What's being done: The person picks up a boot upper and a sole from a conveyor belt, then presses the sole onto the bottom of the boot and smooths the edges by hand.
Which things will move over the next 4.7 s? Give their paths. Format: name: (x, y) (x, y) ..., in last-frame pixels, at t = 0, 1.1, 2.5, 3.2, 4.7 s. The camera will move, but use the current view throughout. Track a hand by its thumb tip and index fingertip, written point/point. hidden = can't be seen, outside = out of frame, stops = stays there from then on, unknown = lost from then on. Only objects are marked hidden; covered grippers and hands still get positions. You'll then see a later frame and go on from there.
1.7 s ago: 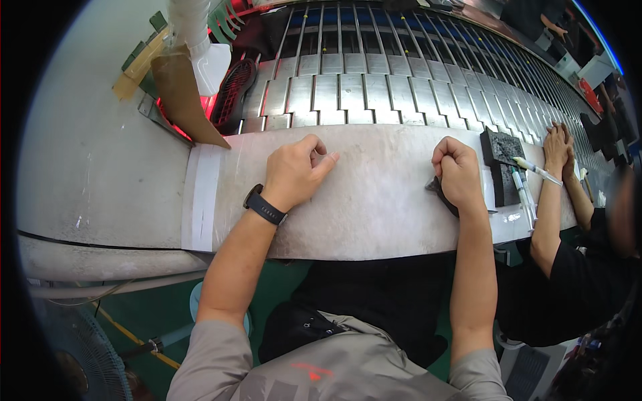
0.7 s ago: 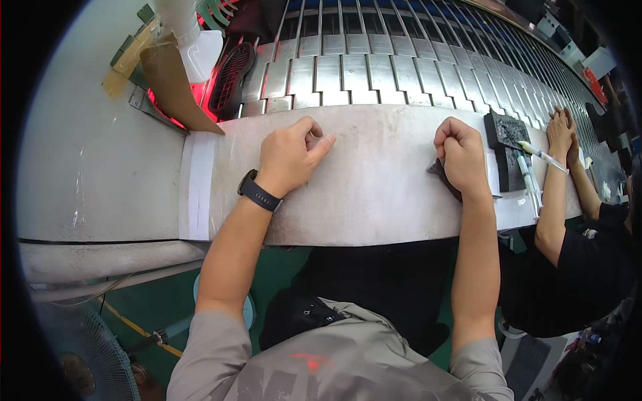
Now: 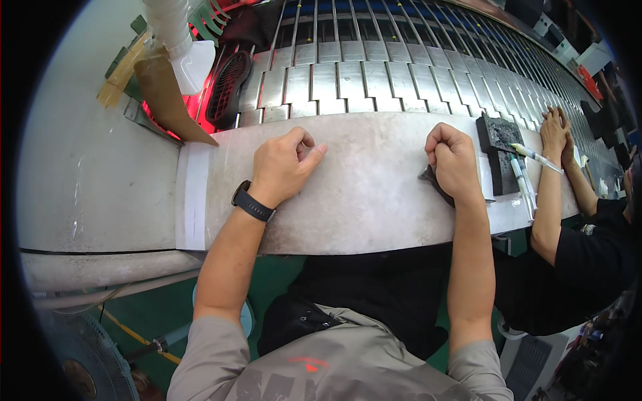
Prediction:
black rubber sole with grid pattern: (229, 88) (229, 88) (229, 88) (239, 73) (376, 79)
left hand: (321, 146)/(307, 146) (357, 205)/(345, 197) outside (268, 100)/(246, 77) (175, 98)/(165, 102)
right hand: (440, 147)/(429, 148) (433, 146)/(422, 147) (435, 141)/(423, 143) (435, 148)/(423, 148) (426, 181)/(423, 175)

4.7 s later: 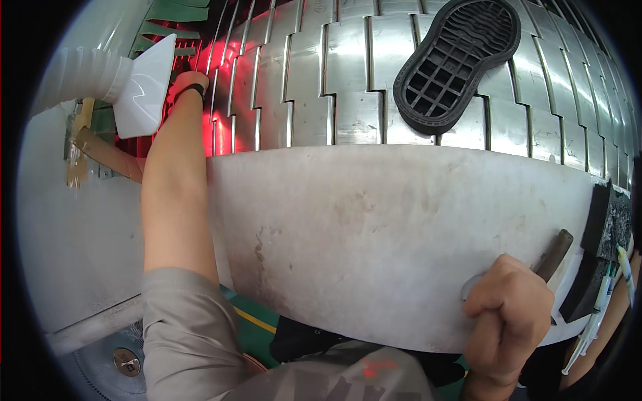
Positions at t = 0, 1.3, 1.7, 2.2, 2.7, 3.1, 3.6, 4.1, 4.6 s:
black rubber sole with grid pattern: hidden (266, 211) (266, 211) (266, 211) (266, 211) (266, 211) (266, 211) (266, 211) (283, 150)
black suede boot upper with zipper: hidden hidden hidden hidden outside outside hidden outside (414, 348)
left hand: (192, 71)/(184, 76) (248, 205)/(221, 147) outside (214, 3)/(201, 9) (199, 19)/(188, 12) outside unknown
right hand: (483, 306)/(480, 308) (497, 251)/(476, 257) (491, 280)/(470, 287) (472, 310)/(463, 310) (465, 296)/(447, 302) (465, 267)/(445, 277) (395, 381)/(380, 384) (340, 390)/(332, 360) (430, 326)/(378, 326)

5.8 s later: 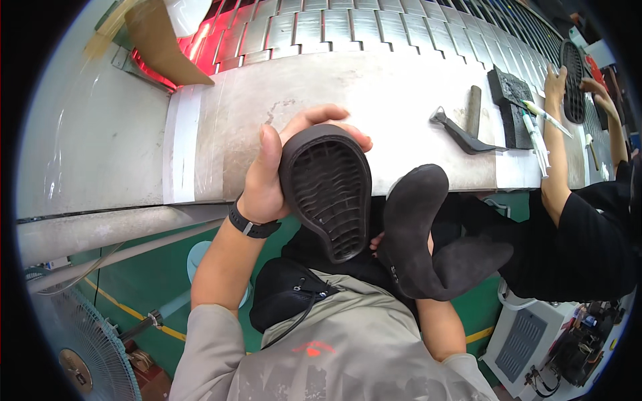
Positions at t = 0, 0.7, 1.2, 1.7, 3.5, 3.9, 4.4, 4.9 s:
black rubber sole with grid pattern: (329, 192) (339, 206) (348, 194) (347, 198) (363, 185) (393, 168) (409, 176) (421, 182)
black suede boot upper with zipper: (421, 246) (416, 287) (393, 286) (390, 285) (394, 277) (397, 274) (405, 273) (429, 255)
left hand: (240, 122)/(342, 128) (249, 134)/(375, 145) (278, 144)/(395, 170) (265, 155)/(393, 177) (342, 157)/(398, 165) (381, 163)/(403, 142) (401, 234)/(420, 151) (403, 225)/(423, 158)
right hand: (421, 219)/(382, 224) (405, 241)/(383, 242) (388, 239)/(359, 233) (394, 237)/(358, 234) (399, 224)/(354, 219) (398, 225)/(361, 221) (379, 233)/(356, 234) (380, 260)/(364, 274)

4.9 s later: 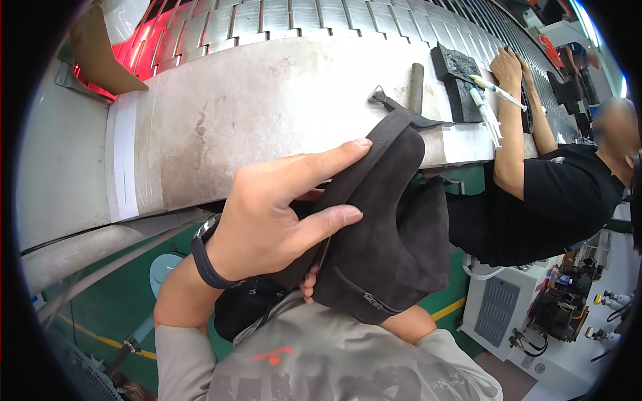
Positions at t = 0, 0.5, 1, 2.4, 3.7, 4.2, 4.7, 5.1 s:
black rubber sole with grid pattern: (363, 165) (371, 156) (379, 148) outside (340, 12) (326, 5) outside outside
black suede boot upper with zipper: (379, 241) (379, 241) (387, 243) (256, 107) (257, 117) (259, 111) (255, 97) (247, 109)
left hand: (344, 213)/(356, 139) (346, 206)/(355, 155) (358, 211)/(357, 144) (336, 69)/outside (307, 40)/outside (308, 35)/outside (298, 35)/outside (290, 33)/outside
right hand: (330, 251)/(316, 268) (330, 247)/(318, 261) (372, 235)/(357, 226) outside (325, 21)/outside outside outside (295, 14)/outside

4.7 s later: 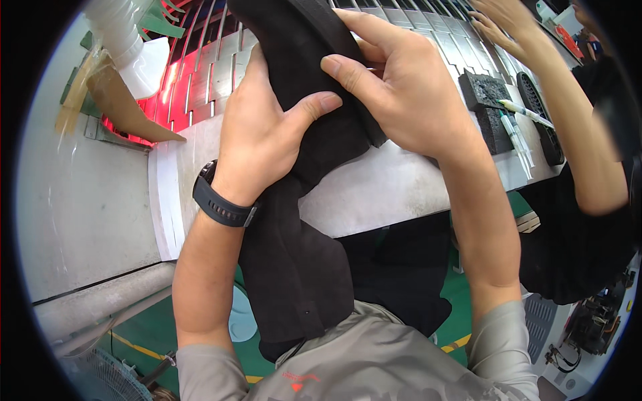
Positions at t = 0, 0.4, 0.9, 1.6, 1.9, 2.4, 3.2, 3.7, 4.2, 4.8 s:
black rubber sole with grid pattern: (342, 50) (321, 36) outside (426, 0) (412, 209) (389, 147) (398, 161) (395, 134) (407, 135) (410, 131)
black suede boot upper with zipper: (301, 165) (294, 172) (311, 151) (345, 151) (279, 262) (287, 194) (315, 171) (306, 159) (309, 166) (313, 169)
left hand: (335, 95)/(291, 33) (325, 89)/(287, 38) (361, 119)/(278, 45) (384, 156)/(311, 61) (279, 157)/(276, 127) (247, 125)/(227, 29) unknown
right hand: (331, 56)/(333, 17) (328, 74)/(345, 26) outside outside/(379, 15) (361, 325)/(477, 140) (394, 215)/(376, 163) (520, 33)/outside (391, 161)/(389, 118) (499, 24)/outside outside

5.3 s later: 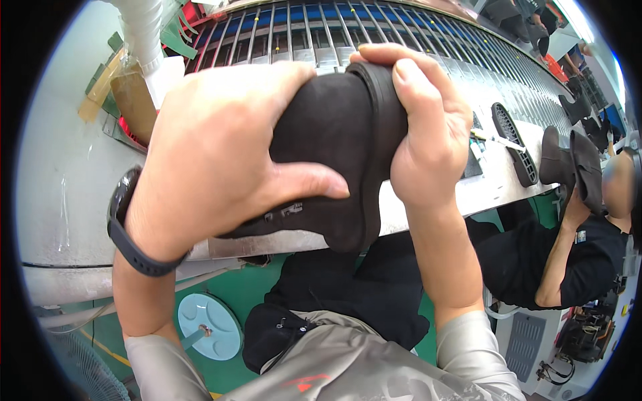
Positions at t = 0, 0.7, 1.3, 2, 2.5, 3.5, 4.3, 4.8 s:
black rubber sole with grid pattern: (378, 150) (414, 168) (408, 145) (391, 140) (387, 148) (438, 233) (427, 298) (424, 296)
black suede boot upper with zipper: (311, 165) (368, 171) (349, 153) (322, 151) (322, 152) hidden (359, 300) (345, 293)
left hand: (317, 181)/(309, 71) (341, 228)/(340, 101) (351, 157)/(346, 59) (342, 122)/(339, 49) (355, 119)/(337, 58) (340, 280)/(342, 174) (381, 346)/(383, 328) (376, 350)/(384, 325)
right hand: (400, 62)/(369, 53) (429, 108)/(400, 88) (426, 56)/(391, 46) (411, 69)/(382, 44) (385, 63)/(377, 45) (540, 259)/(443, 129) (459, 349)/(457, 322) (462, 354)/(459, 310)

